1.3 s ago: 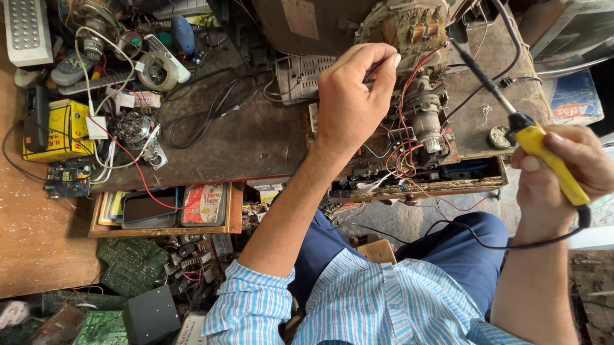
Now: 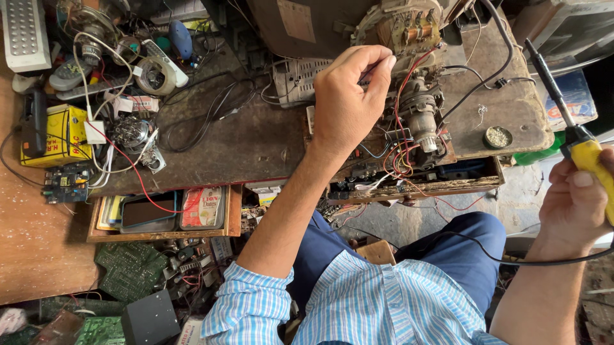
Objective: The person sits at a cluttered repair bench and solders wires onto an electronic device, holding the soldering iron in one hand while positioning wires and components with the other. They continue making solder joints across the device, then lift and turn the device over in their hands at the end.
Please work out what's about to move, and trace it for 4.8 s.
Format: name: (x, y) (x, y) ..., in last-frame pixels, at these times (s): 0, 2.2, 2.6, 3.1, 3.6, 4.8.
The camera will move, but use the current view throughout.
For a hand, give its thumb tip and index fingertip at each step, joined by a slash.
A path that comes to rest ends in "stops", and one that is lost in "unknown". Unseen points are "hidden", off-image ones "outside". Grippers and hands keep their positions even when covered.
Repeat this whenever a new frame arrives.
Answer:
yellow soldering iron: (582, 150) hidden (566, 181) (541, 170) (524, 161) (557, 201)
thin orange-red wire: (460, 208) hidden hidden (456, 164) (438, 161) hidden
left hand: (389, 58)/(386, 55) (462, 194)/(471, 179) (474, 192)/(470, 182) (453, 176)/(452, 171) (436, 169)/(434, 158) (440, 160)/(435, 156)
right hand: (579, 180)/(596, 163) (612, 181)/(600, 170) (576, 197)/(582, 185) (546, 181)/(550, 173) (526, 166)/(524, 158) (560, 217)/(577, 208)

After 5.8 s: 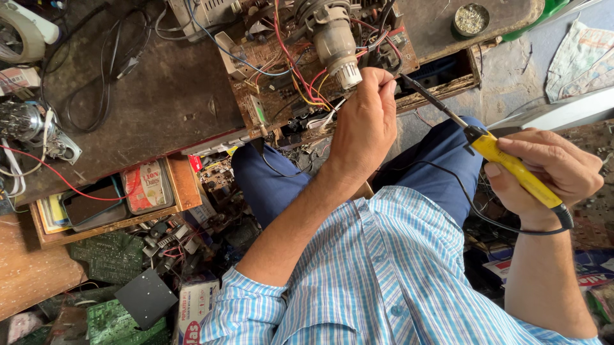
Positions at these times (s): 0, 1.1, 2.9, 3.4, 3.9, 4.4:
yellow soldering iron: (485, 146) (483, 142) hidden outside outside outside
thin orange-red wire: hidden hidden (256, 108) (226, 14) (223, 10) (218, 6)
left hand: (394, 85)/(385, 80) (395, 85)/(386, 82) (224, 57)/(222, 47) outside outside outside

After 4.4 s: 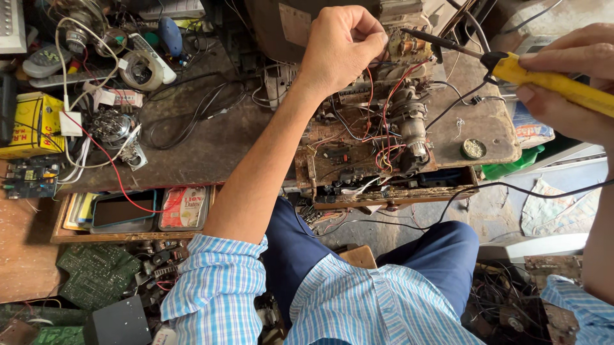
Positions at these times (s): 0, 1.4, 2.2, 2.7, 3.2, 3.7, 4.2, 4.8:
yellow soldering iron: (510, 68) (497, 58) (494, 58) (493, 59) (509, 57) (493, 59) (491, 56) (491, 51)
thin orange-red wire: (370, 91) (366, 80) stops
left hand: (383, 33)/(378, 40) (374, 24)/(372, 31) (375, 25)/(375, 31) (375, 26)/(375, 27) (375, 26)/(373, 32) (373, 27)/(372, 32) (370, 23)/(369, 34) (370, 24)/(362, 34)
right hand: (524, 91)/(532, 63) (513, 78)/(516, 54) (513, 81)/(515, 52) (514, 78)/(518, 55) (524, 73)/(533, 55) (510, 76)/(516, 54) (509, 73)/(514, 54) (508, 73)/(510, 50)

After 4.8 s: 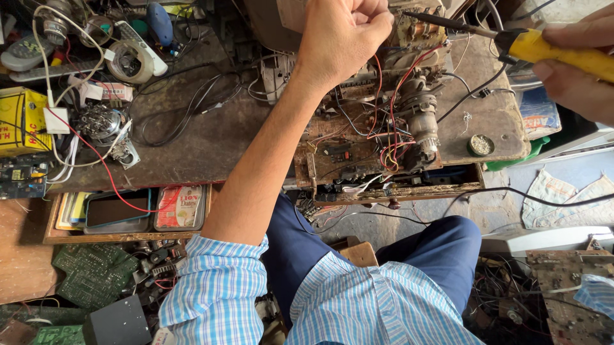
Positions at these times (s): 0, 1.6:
right hand: (544, 71)/(550, 45) (582, 90)/(588, 72)

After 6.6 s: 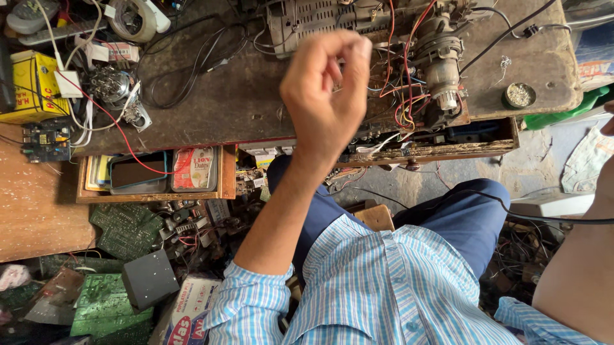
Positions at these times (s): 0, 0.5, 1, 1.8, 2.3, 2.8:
thin brown wire: hidden hidden hidden (593, 64) outside (599, 10)
left hand: (366, 48)/(358, 49) (416, 109)/(413, 110) (402, 153)/(396, 159) (578, 107)/(577, 80) outside outside

